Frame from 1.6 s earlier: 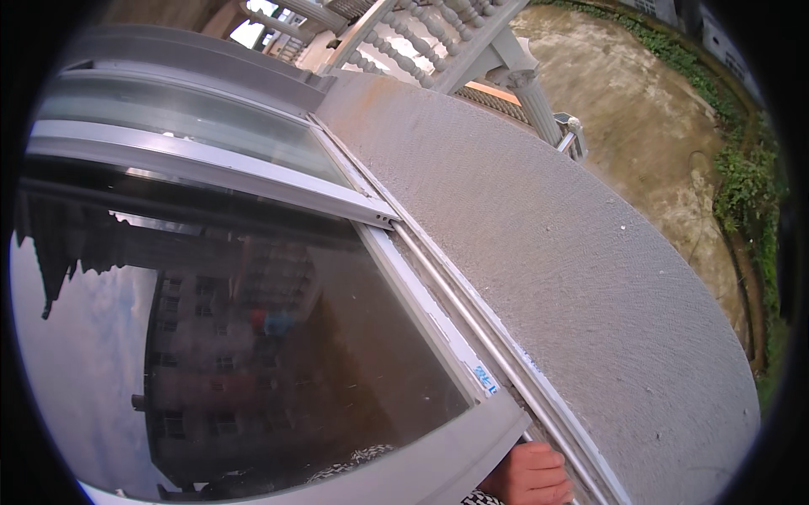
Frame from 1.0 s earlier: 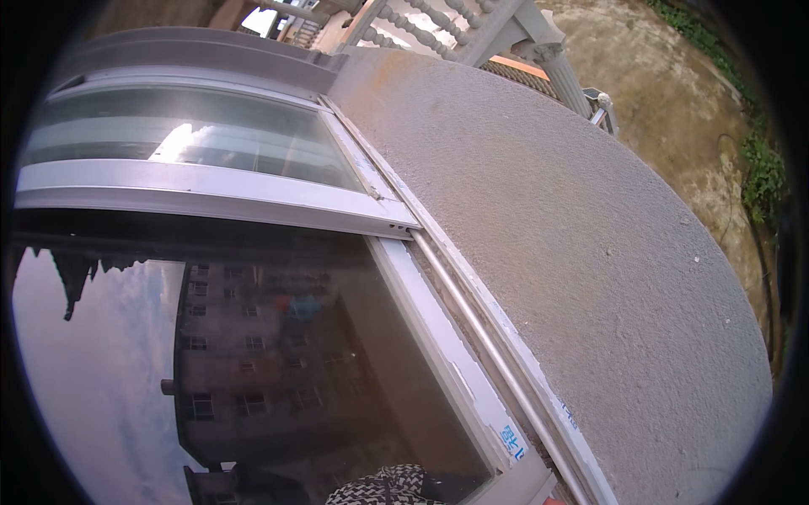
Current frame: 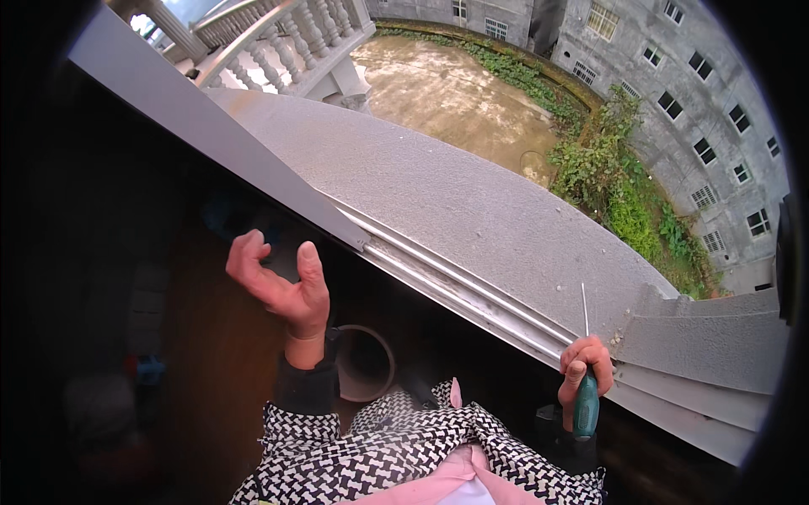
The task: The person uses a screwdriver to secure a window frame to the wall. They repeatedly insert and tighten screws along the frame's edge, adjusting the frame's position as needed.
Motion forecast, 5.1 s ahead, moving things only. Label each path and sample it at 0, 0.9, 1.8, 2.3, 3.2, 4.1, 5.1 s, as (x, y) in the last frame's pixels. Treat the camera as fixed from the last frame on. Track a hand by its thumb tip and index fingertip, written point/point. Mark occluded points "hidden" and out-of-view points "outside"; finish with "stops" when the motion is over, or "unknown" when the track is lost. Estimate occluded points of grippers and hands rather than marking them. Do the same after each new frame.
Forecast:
green-handled screwdriver: (587, 379) (564, 448) (575, 357) (633, 445) (592, 492) (618, 449) (608, 456)
aluminium sliding window sash: (171, 114) (162, 71) (212, 62) (335, 184) (335, 184) (335, 184) (227, 70)
left hand: (320, 240)/(268, 227) (429, 224)/(309, 167) (470, 263)/(375, 195) (526, 350)/(541, 347) (583, 369)/(582, 371) (572, 365)/(574, 363) (434, 262)/(370, 225)
right hand: (573, 362)/(575, 361) (553, 440)/(552, 436) (554, 338)/(549, 359) (634, 419)/(618, 432) (602, 468)/(587, 476) (623, 414)/(609, 426) (612, 429)/(601, 438)

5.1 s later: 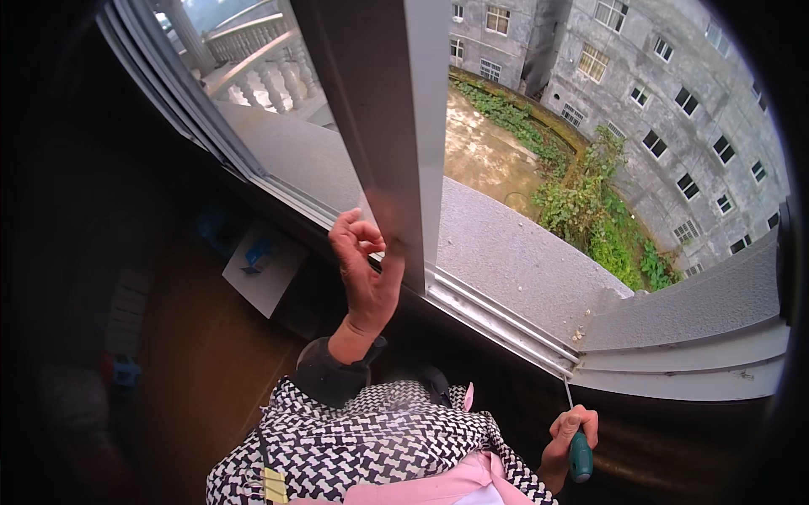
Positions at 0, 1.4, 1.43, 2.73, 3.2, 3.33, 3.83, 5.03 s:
green-handled screwdriver: (576, 441) (419, 464) (403, 465) (215, 265) (326, 170) (316, 174) (279, 172) (264, 178)
aluminium sliding window sash: (284, 82) (394, 200) (394, 200) (394, 200) outside outside (232, 52) (232, 52)
aluminium sliding window sash: hidden (149, 195) (149, 195) (149, 195) (149, 195) (149, 195) (149, 195) (195, 88)
left hand: (405, 246)/(357, 214) (361, 466)/(367, 457) (347, 473)/(352, 466) (179, 294)/(181, 288) (191, 207)/(193, 202) (195, 194)/(198, 189) (218, 156)/(219, 149) (219, 113)/(204, 104)
right hand: (576, 411)/(568, 424) (396, 457)/(416, 455) (380, 460)/(398, 458) (210, 258)/(215, 261) (325, 157)/(326, 167) (317, 159)/(318, 169) (284, 158)/(283, 168) (269, 170)/(266, 176)

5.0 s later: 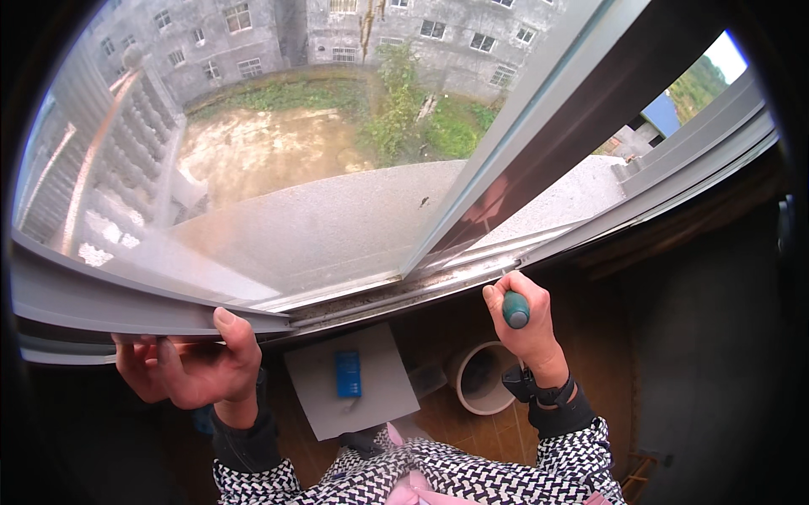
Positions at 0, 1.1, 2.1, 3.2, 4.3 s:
green-handled screwdriver: (516, 302) (512, 286) (442, 312) (493, 390) (497, 400)
aluminium sliding window sash: (89, 309) (77, 296) (33, 299) (102, 189) (235, 85)
left hand: (200, 310)/(150, 329) (241, 311)/(202, 321) (255, 282)/(248, 283) (381, 265)/(386, 246) (91, 359)/(54, 333)
right hand: (481, 292)/(497, 301) (475, 274)/(490, 287) (403, 303)/(421, 315) (477, 383)/(477, 389) (468, 389)/(473, 395)

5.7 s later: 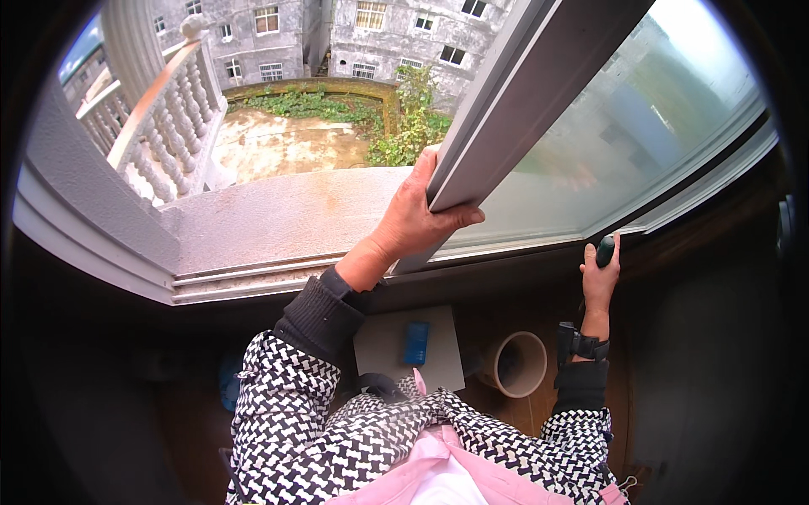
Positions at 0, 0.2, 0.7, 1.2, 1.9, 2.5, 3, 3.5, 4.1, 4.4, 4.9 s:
green-handled screwdriver: (604, 254) (598, 280) (541, 337) (507, 429) (449, 419) (407, 470) (395, 486) (399, 487) (403, 488) (409, 462) (349, 406)
aluminium sliding window sash: (619, 120) (608, 153) (599, 197) (573, 368) stops
aluminium sliding window sash: (600, 114) (600, 114) (600, 114) (625, 185) (638, 279) (667, 301) (698, 301) (719, 294) (691, 271) stops
left hand: (482, 217)/(463, 160) (477, 243)/(467, 185) (443, 187)/(501, 201) (469, 245)/(461, 250) (507, 305)/(534, 271) (524, 361)/(535, 332) (554, 350)/(553, 329) (567, 346)/(562, 331) (540, 315)/(556, 313) (418, 352)/(433, 355) (348, 440)/(364, 432)
right hand: (587, 245)/(613, 235) (582, 272)/(604, 257) (516, 324)/(518, 311) (489, 412)/(497, 404) (433, 406)/(440, 396) (396, 456)/(404, 450) (385, 473)/(394, 468) (377, 481)/(388, 478) (393, 469)/(401, 465) (383, 442)/(390, 436) (340, 403)/(350, 381)

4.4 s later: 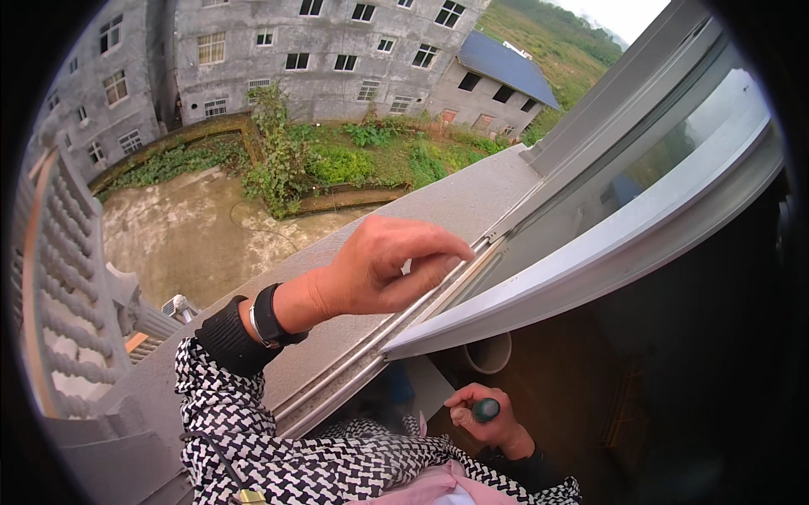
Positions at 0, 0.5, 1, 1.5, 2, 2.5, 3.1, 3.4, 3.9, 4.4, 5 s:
green-handled screwdriver: (484, 409) (410, 375) (454, 206) (442, 240) (415, 245) (423, 273) (442, 261) (422, 237) (428, 235) (411, 273) (487, 228)
left hand: (444, 265)/(461, 258) (444, 402)/(451, 382) (484, 221)/(468, 219) (468, 255)/(454, 250) (448, 262)/(429, 259) (450, 285)/(434, 279) (469, 275)/(450, 273) (455, 251)/(438, 253) (458, 251)/(439, 251) (440, 291)/(417, 285) (509, 235)/(494, 234)
right hand: (447, 410)/(447, 401) (389, 389)/(387, 355) (443, 326)/(559, 260) (447, 317)/(576, 269) (445, 308)/(567, 259) (443, 310)/(567, 262) (452, 311)/(576, 266) (451, 313)/(576, 266) (433, 312)/(566, 264) (442, 312)/(571, 265) (441, 310)/(571, 266)

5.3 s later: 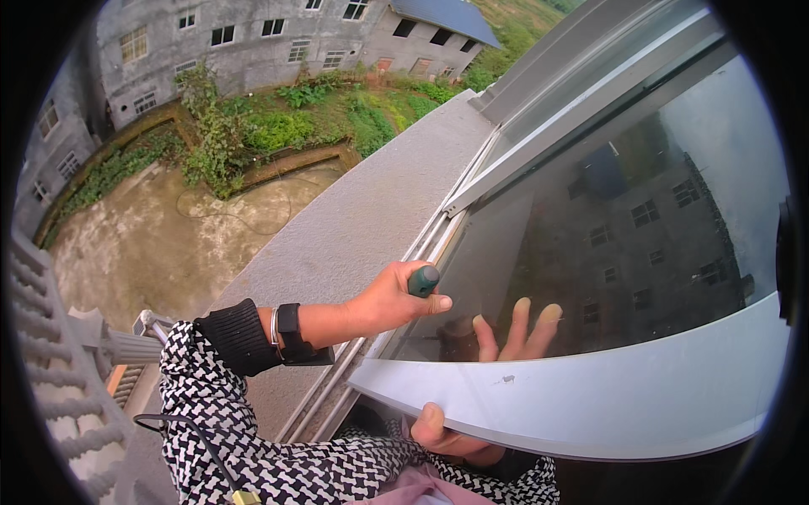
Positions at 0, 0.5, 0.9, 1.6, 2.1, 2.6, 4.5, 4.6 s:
green-handled screwdriver: (422, 283) (454, 214) (431, 237) (393, 290) (341, 301) (394, 279) (363, 350) (362, 354)
left hand: (452, 299)/(429, 296) (478, 220)/(461, 222) (460, 254)/(440, 253) (426, 310)/(400, 305) (380, 317)/(360, 310) (430, 296)/(408, 290) (403, 351)/(381, 347) (398, 364)/(376, 359)
right hand: (415, 401)/(564, 329) (414, 401)/(562, 331) (412, 403)/(559, 330) (409, 403)/(557, 326) (421, 393)/(565, 330) (418, 392)/(563, 328) (431, 385)/(566, 330) (427, 386)/(564, 327)

